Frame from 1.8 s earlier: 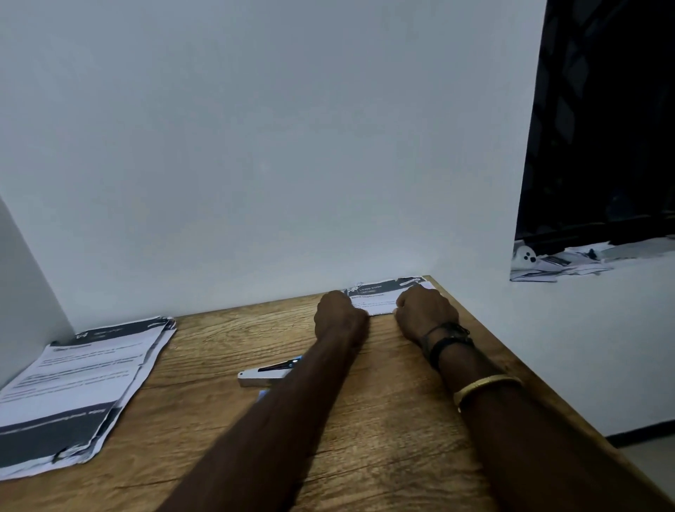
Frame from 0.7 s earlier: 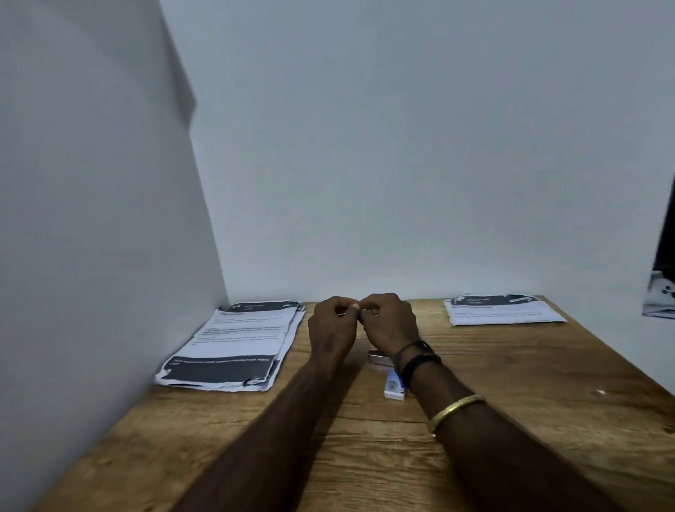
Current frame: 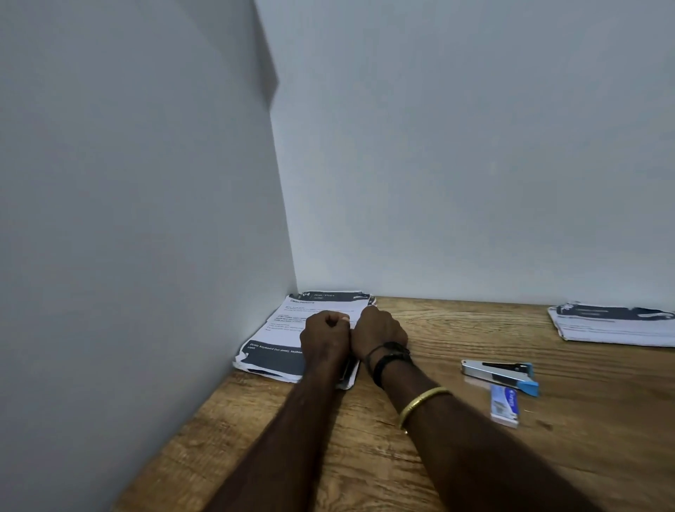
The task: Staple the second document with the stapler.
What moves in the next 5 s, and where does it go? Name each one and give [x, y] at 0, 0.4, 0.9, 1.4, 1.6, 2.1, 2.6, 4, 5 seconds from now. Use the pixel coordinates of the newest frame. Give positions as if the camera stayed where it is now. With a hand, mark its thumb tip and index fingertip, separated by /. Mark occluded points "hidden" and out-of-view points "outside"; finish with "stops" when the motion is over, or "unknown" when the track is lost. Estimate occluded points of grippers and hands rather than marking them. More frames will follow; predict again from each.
printed document numbered 64: [297, 333] [292, 332] [304, 307] [363, 292] [401, 299] [476, 320] [494, 344] [483, 319] [490, 352]
silver and blue stapler: [500, 375] [500, 375] [500, 375] [500, 375] [500, 375] [500, 375] [500, 375] [500, 375] [510, 336]
left hand: [343, 320]/[349, 322] [338, 310]/[343, 315] [332, 299]/[337, 300] [378, 291]/[380, 285] [386, 300]/[388, 293] [424, 311]/[425, 307] [451, 337]/[449, 318] [450, 330]/[447, 304] [449, 344]/[451, 309]
right hand: [356, 318]/[363, 320] [349, 312]/[355, 321] [357, 312]/[348, 311] [413, 300]/[410, 299] [452, 306]/[447, 306] [543, 319]/[537, 316] [551, 330]/[564, 314] [548, 316]/[547, 328] [527, 345]/[525, 342]

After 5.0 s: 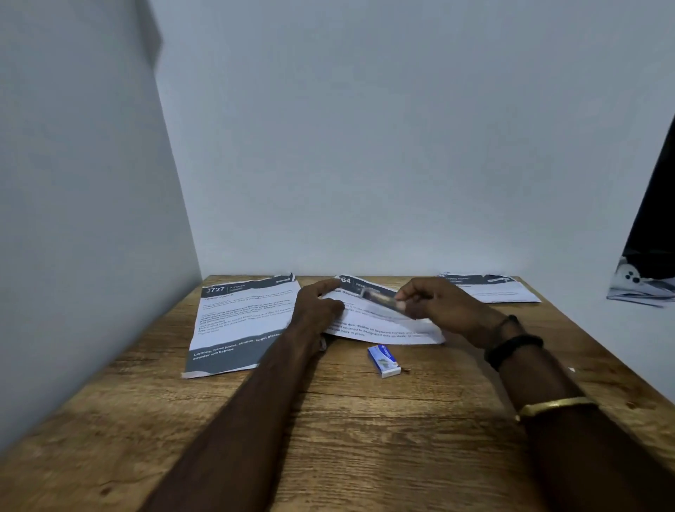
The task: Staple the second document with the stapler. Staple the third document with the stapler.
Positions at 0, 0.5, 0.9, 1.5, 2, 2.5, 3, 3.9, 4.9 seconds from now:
printed document numbered 64: [378, 319] [365, 322] [361, 321] [362, 320] [338, 289] [350, 285] [414, 262] [487, 285] [487, 292]
silver and blue stapler: [384, 301] [365, 262] [359, 261] [363, 259] [363, 299] [378, 335] stops
left hand: [339, 313]/[343, 282] [346, 313]/[349, 297] [345, 310]/[349, 292] [345, 309]/[348, 292] [341, 299]/[322, 277] [343, 294]/[316, 277] [392, 287]/[364, 265] [460, 306]/[454, 310] [266, 292]/[267, 288]
right hand: [397, 307]/[396, 305] [371, 271]/[367, 270] [363, 271]/[360, 271] [367, 267]/[362, 272] [368, 307]/[375, 309] [374, 306]/[392, 304] [428, 279]/[435, 272] [494, 301]/[497, 304] [296, 295]/[292, 291]

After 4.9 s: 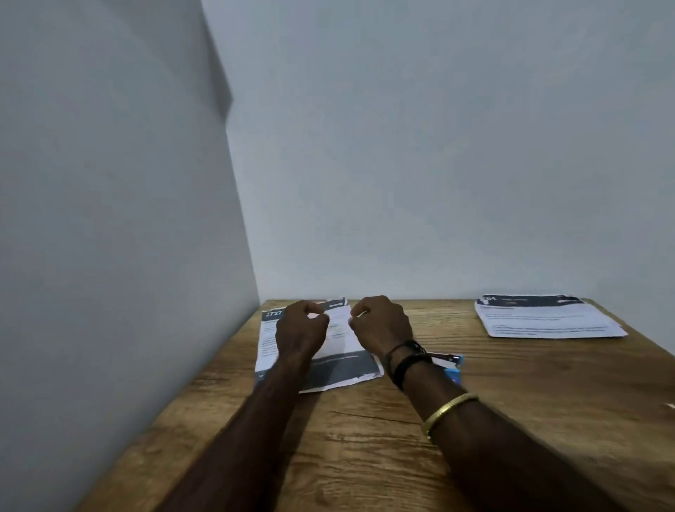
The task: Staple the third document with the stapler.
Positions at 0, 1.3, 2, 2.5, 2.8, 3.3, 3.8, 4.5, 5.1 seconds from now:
printed document numbered 727: [329, 344] [335, 319] [430, 333] [436, 342] [426, 307] [409, 324] [404, 331] [409, 347] [407, 349]
silver and blue stapler: [446, 365] [446, 365] [446, 365] [446, 365] [446, 365] [435, 362] [437, 358] [402, 274] [391, 282]
left hand: [325, 317]/[326, 313] [310, 321]/[306, 314] [387, 329]/[382, 322] [388, 320]/[384, 317] [374, 285]/[374, 297] [377, 343]/[377, 315] [382, 348]/[368, 316] [377, 348]/[386, 323] [376, 344]/[385, 321]
right hand: [354, 319]/[350, 315] [390, 308]/[386, 300] [478, 329]/[473, 312] [480, 316]/[482, 316] [474, 295]/[479, 293] [444, 355]/[442, 356] [456, 363]/[457, 367] [401, 287]/[398, 285] [394, 294]/[392, 296]

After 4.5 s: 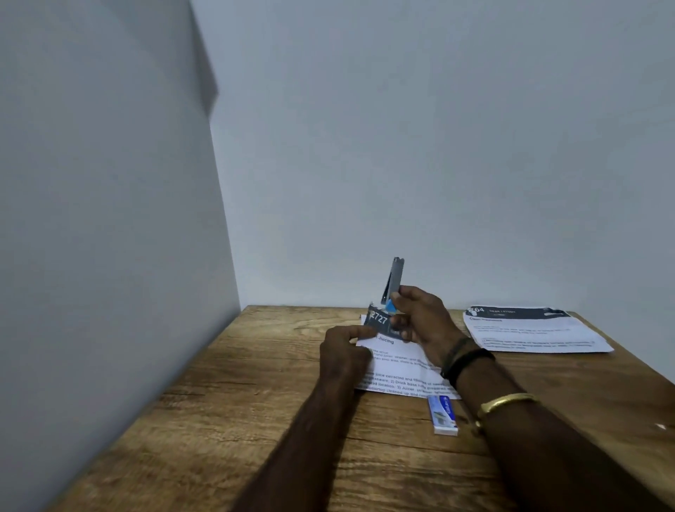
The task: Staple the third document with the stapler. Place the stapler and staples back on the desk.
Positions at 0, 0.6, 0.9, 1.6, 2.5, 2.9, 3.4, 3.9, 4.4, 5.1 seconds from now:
printed document numbered 727: [399, 361] [397, 364] [397, 365] [368, 326] [430, 312] [497, 305] [531, 322] [530, 325] [550, 333] [550, 333]
silver and blue stapler: [393, 284] [381, 292] [382, 292] [397, 344] [415, 379] [415, 379] [415, 379] [415, 379] [418, 380] [422, 381]
left hand: [365, 361]/[375, 334] [364, 357]/[374, 332] [365, 359]/[375, 332] [360, 338]/[342, 314] [406, 328]/[378, 309] [479, 332]/[450, 306] [504, 345]/[492, 331] [503, 342]/[499, 338] [472, 336]/[477, 335] [407, 389]/[408, 378]
right hand: [391, 297]/[388, 295] [383, 304]/[381, 306] [386, 302]/[381, 305] [409, 353]/[405, 342] [460, 322]/[460, 311] [527, 321]/[530, 309] [557, 337]/[565, 333] [547, 330]/[550, 336] [504, 332]/[495, 331] [428, 411]/[439, 381]

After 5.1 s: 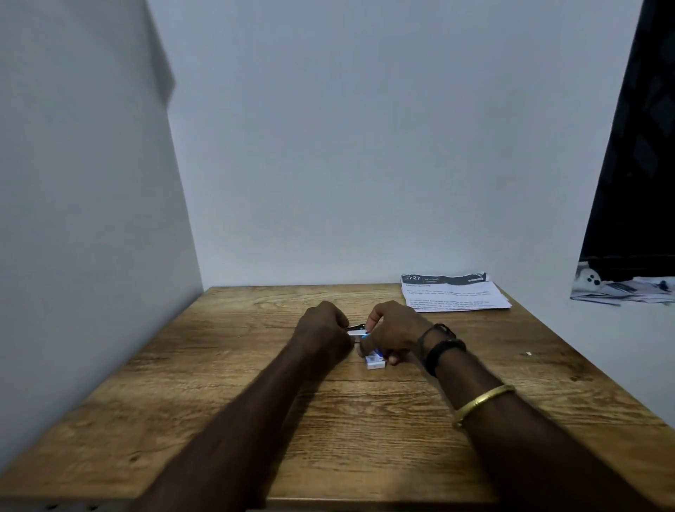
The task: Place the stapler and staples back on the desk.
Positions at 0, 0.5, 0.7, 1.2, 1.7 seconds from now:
silver and blue stapler: [355, 333] [355, 321] [355, 320] [355, 319] [352, 327]
small blue and white staple box: [374, 358] [385, 338] [384, 334] stops
left hand: [346, 342]/[348, 335] [355, 330]/[336, 313] [361, 327]/[337, 311] [363, 318]/[334, 307] [352, 275]/[340, 264]
right hand: [361, 356]/[371, 333] [375, 329]/[385, 320] [379, 322]/[387, 314] [375, 318]/[387, 313] [374, 279]/[380, 268]

